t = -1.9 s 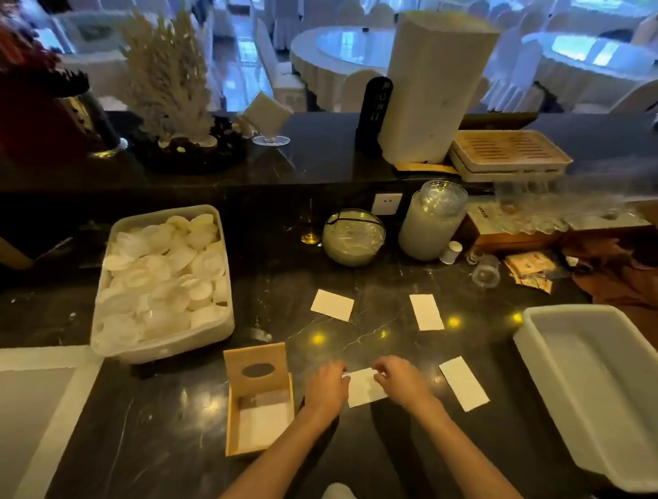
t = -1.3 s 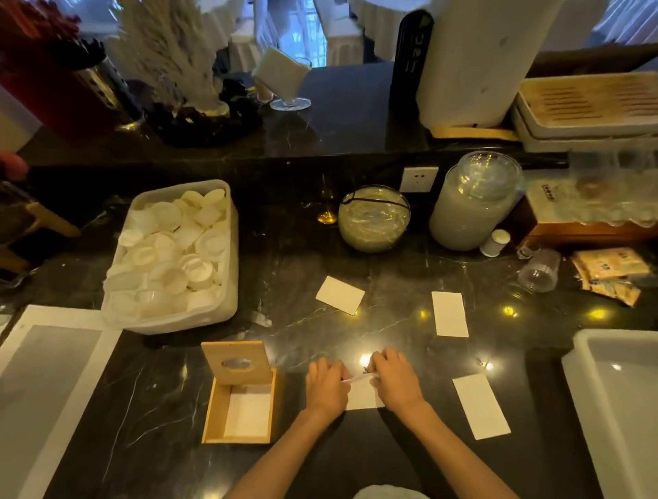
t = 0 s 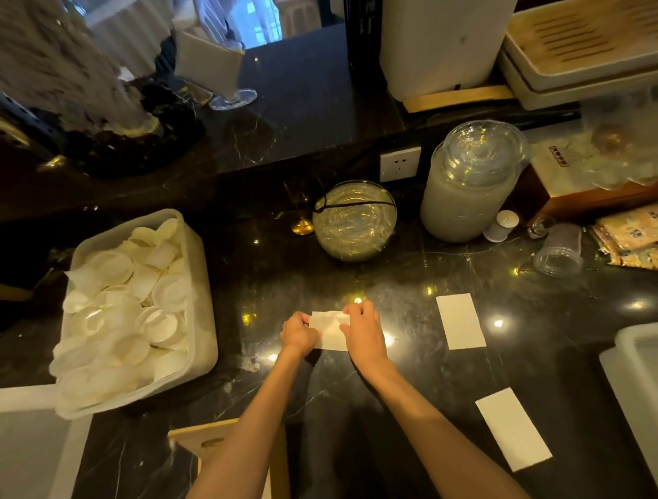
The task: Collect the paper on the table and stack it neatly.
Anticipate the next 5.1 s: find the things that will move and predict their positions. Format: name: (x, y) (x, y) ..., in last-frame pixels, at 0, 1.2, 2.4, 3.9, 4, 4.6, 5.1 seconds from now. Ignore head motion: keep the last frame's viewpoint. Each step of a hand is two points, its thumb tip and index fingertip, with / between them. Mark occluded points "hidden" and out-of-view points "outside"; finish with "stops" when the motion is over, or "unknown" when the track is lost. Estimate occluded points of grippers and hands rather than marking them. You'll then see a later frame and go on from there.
white folded paper napkin: (329, 328) (456, 320) (466, 418) (376, 472) (379, 482) (377, 484) (376, 487)
left hand: (313, 338)/(312, 325) (447, 324)/(441, 310) (455, 451)/(448, 407) (353, 485)/(356, 475) (358, 490)/(360, 479) (362, 498)/(362, 467) (365, 490)/(375, 474)
right hand: (343, 323)/(346, 309) (474, 324)/(472, 320) (492, 432)/(482, 405) (399, 479)/(395, 452) (397, 487)/(391, 468) (399, 496)/(387, 446) (391, 492)/(376, 483)

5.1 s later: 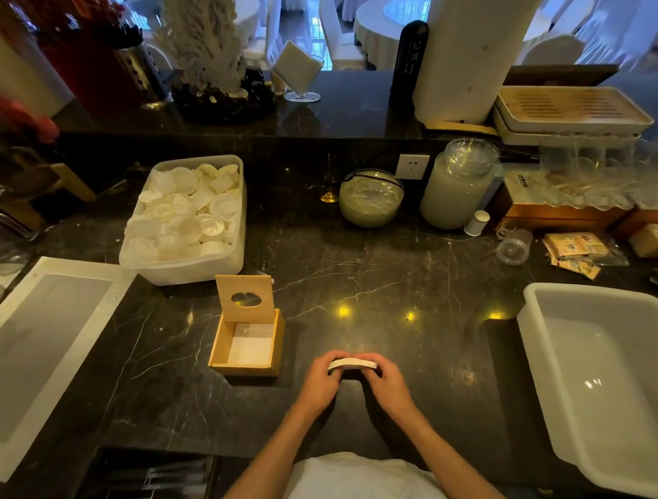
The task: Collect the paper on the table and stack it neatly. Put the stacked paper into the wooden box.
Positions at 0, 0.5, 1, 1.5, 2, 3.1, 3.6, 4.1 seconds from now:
white folded paper napkin: (352, 364) (358, 367) (314, 364) (273, 337) (235, 330) (244, 351) (241, 351) (237, 348)
left hand: (342, 367)/(352, 357) (345, 362)/(343, 352) (304, 347)/(308, 341) (225, 340)/(230, 318) (223, 352)/(225, 320) (219, 360)/(226, 326) stops
right hand: (362, 369)/(353, 357) (372, 369)/(367, 358) (311, 362)/(308, 351) (265, 344)/(272, 329) (237, 328)/(229, 315) (244, 348)/(245, 340) (248, 350)/(246, 332) (232, 347)/(238, 333)

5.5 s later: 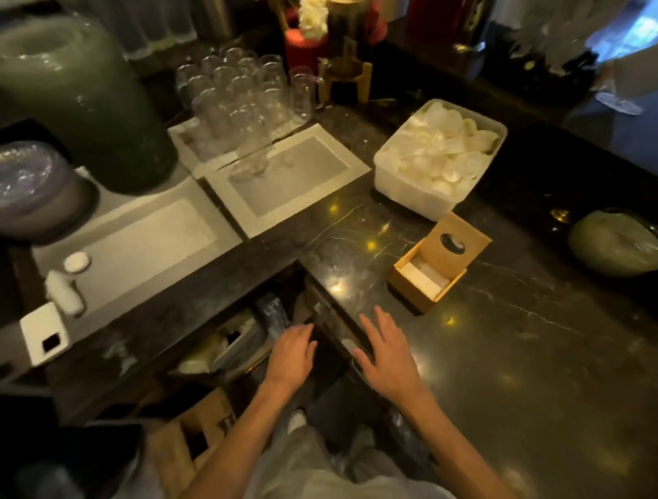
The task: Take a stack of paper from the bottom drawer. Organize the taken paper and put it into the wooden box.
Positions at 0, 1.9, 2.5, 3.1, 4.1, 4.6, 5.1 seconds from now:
thick stack of white tissues: hidden (315, 309) (281, 384) (448, 364) (476, 349) (481, 350) (474, 339)
left hand: (316, 340)/(311, 322) (309, 310)/(310, 313) (273, 372)/(278, 354) (434, 363)/(451, 340) (459, 346)/(476, 332) (472, 347)/(479, 334) (481, 321)/(479, 317)
right hand: (354, 345)/(365, 312) (319, 313)/(326, 305) (286, 388)/(292, 367) (448, 388)/(469, 367) (472, 367)/(509, 356) (494, 362)/(504, 353) (493, 329)/(486, 314)

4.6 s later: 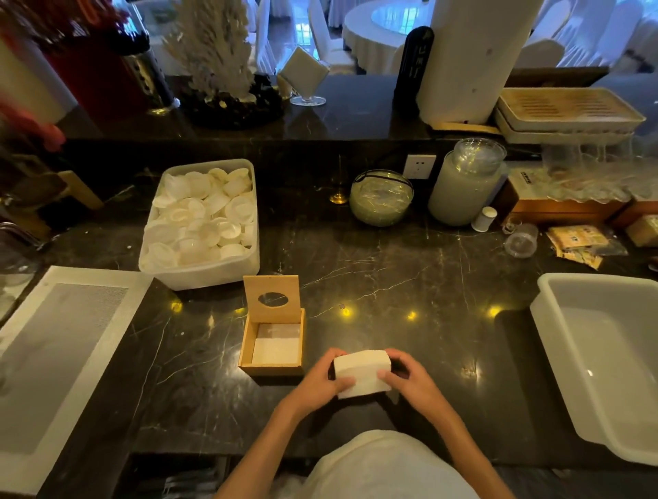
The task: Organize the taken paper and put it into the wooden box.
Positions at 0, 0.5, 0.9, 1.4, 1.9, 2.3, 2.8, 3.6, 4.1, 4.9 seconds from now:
thick stack of white tissues: (363, 372) (340, 381) (287, 353) (235, 304) (225, 329) (234, 336) (241, 339) (236, 340) (238, 341) (229, 338)
left hand: (355, 378)/(352, 359) (338, 364)/(337, 355) (301, 328)/(299, 325) (244, 352)/(248, 320) (242, 359)/(246, 319) (241, 361)/(246, 320) (241, 361)/(245, 320) (242, 360)/(245, 319) (244, 359)/(246, 319) (245, 358)/(238, 311)
right hand: (378, 373)/(379, 355) (351, 364)/(341, 344) (309, 355)/(303, 350) (275, 329)/(283, 307) (268, 341)/(258, 321) (270, 345)/(268, 336) (273, 347)/(271, 340) (266, 350)/(268, 340) (275, 350)/(274, 338) (272, 341)/(261, 325)

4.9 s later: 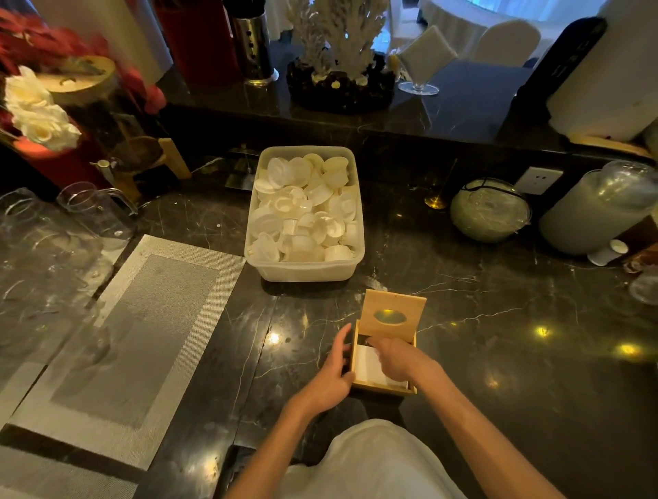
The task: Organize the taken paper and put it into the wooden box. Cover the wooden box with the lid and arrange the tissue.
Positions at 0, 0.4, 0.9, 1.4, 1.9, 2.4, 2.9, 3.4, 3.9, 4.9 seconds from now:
thick stack of white tissues: (375, 368) (388, 368) (390, 366) (390, 364) (389, 364) (389, 358) stops
left hand: (357, 375)/(349, 322) (366, 364)/(370, 335) (362, 377)/(366, 348) (362, 375)/(364, 349) (362, 377)/(363, 349) (366, 349)/(368, 339) (352, 305)/(372, 312) (363, 355)/(355, 323) (359, 358)/(354, 324) (358, 359)/(355, 327)
right hand: (383, 360)/(366, 338) (405, 366)/(401, 340) (400, 382)/(397, 350) (399, 384)/(400, 356) (398, 383)/(398, 355) (403, 353)/(406, 336) (447, 314)/(417, 311) (407, 364)/(417, 332) (403, 360)/(403, 337) (387, 368)/(375, 346)

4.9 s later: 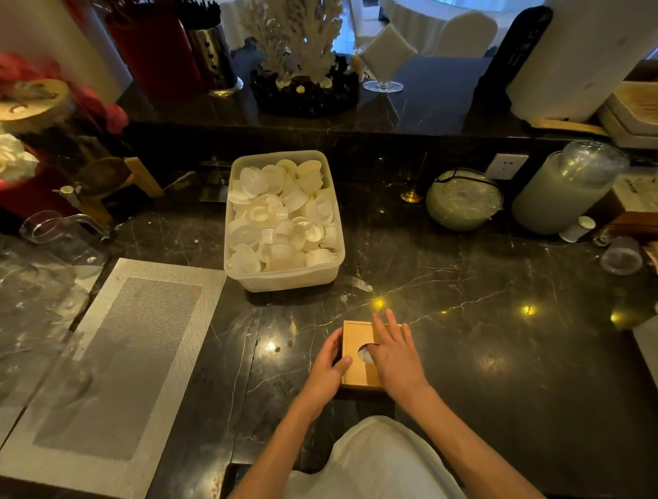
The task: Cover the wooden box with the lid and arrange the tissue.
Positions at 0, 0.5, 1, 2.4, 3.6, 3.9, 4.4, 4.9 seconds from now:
thick stack of white tissues: (366, 355) (365, 355) (374, 357) (377, 345) stops
left hand: (349, 361)/(342, 329) (349, 360)/(342, 329) (355, 359)/(367, 336) (367, 335)/(368, 341) (363, 339)/(365, 345) (362, 331)/(371, 330) (344, 333)/(357, 334) (346, 335)/(352, 334)
right hand: (377, 366)/(364, 346) (369, 357)/(368, 350) (385, 363)/(383, 362) (382, 344)/(382, 352) (384, 343)/(383, 351) (389, 337)/(383, 345) (420, 342)/(401, 332) (421, 347)/(396, 339)

